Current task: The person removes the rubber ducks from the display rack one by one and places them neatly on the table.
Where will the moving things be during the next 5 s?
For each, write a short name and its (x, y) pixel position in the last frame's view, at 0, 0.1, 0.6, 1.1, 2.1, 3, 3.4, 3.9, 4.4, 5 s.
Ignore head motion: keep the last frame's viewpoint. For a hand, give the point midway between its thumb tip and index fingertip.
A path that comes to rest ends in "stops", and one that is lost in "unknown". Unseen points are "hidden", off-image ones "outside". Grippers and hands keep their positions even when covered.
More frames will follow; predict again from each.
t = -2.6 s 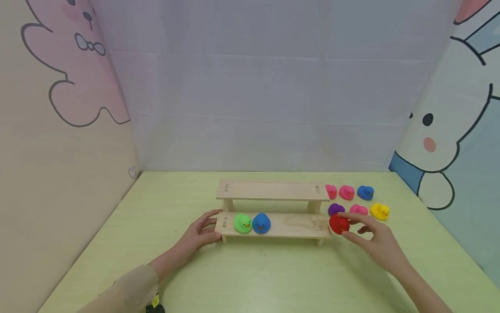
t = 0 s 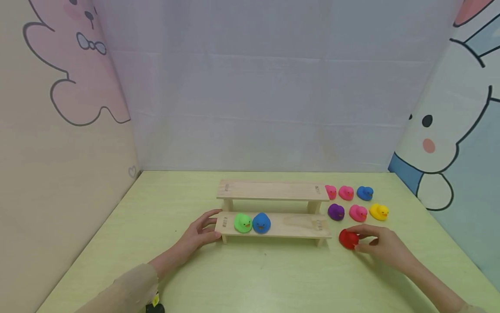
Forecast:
blue rubber duck: (262, 223) (262, 223) (262, 223) (262, 223) (262, 223) (262, 224) (269, 223) (279, 216) (293, 215) (321, 212)
right hand: (349, 240) (349, 240) (352, 229) (325, 212) (259, 220) (258, 224) (264, 222) (277, 216) (292, 214) (321, 212)

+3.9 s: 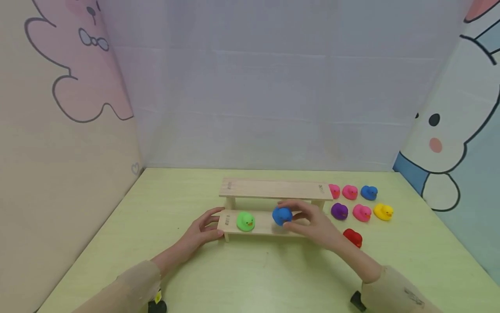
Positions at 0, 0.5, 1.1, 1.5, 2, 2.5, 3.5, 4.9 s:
blue rubber duck: (282, 216) (296, 214) (324, 212) (346, 211) (367, 217) (375, 227) (376, 239) (376, 240)
right hand: (280, 216) (295, 214) (324, 212) (347, 211) (365, 219) (374, 228) (375, 238) (373, 233)

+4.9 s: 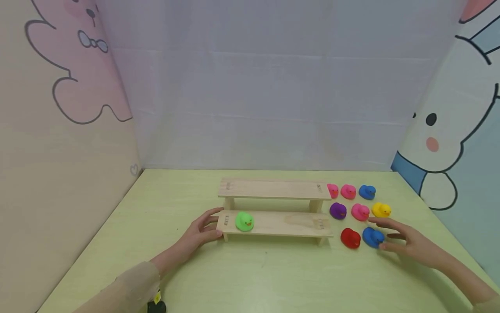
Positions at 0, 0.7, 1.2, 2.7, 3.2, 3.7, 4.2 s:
right hand: (371, 232) (345, 215) (305, 207) (240, 219) stops

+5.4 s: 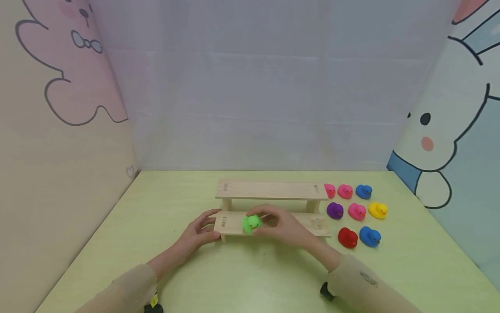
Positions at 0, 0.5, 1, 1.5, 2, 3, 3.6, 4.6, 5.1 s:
green rubber duck: (252, 224) (268, 224) (282, 222) (301, 215) (329, 210) (368, 205) (381, 211) (393, 225) (394, 235)
right hand: (248, 224) (265, 225) (280, 222) (301, 214) (329, 209) (367, 204) (380, 210) (393, 223) (392, 234)

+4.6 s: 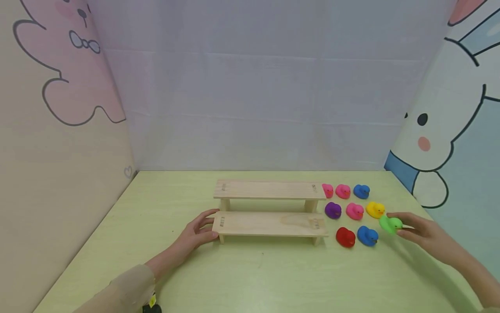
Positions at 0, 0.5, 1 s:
green rubber duck: (391, 224) (391, 235) (390, 234)
right hand: (390, 222) (389, 233) (388, 234)

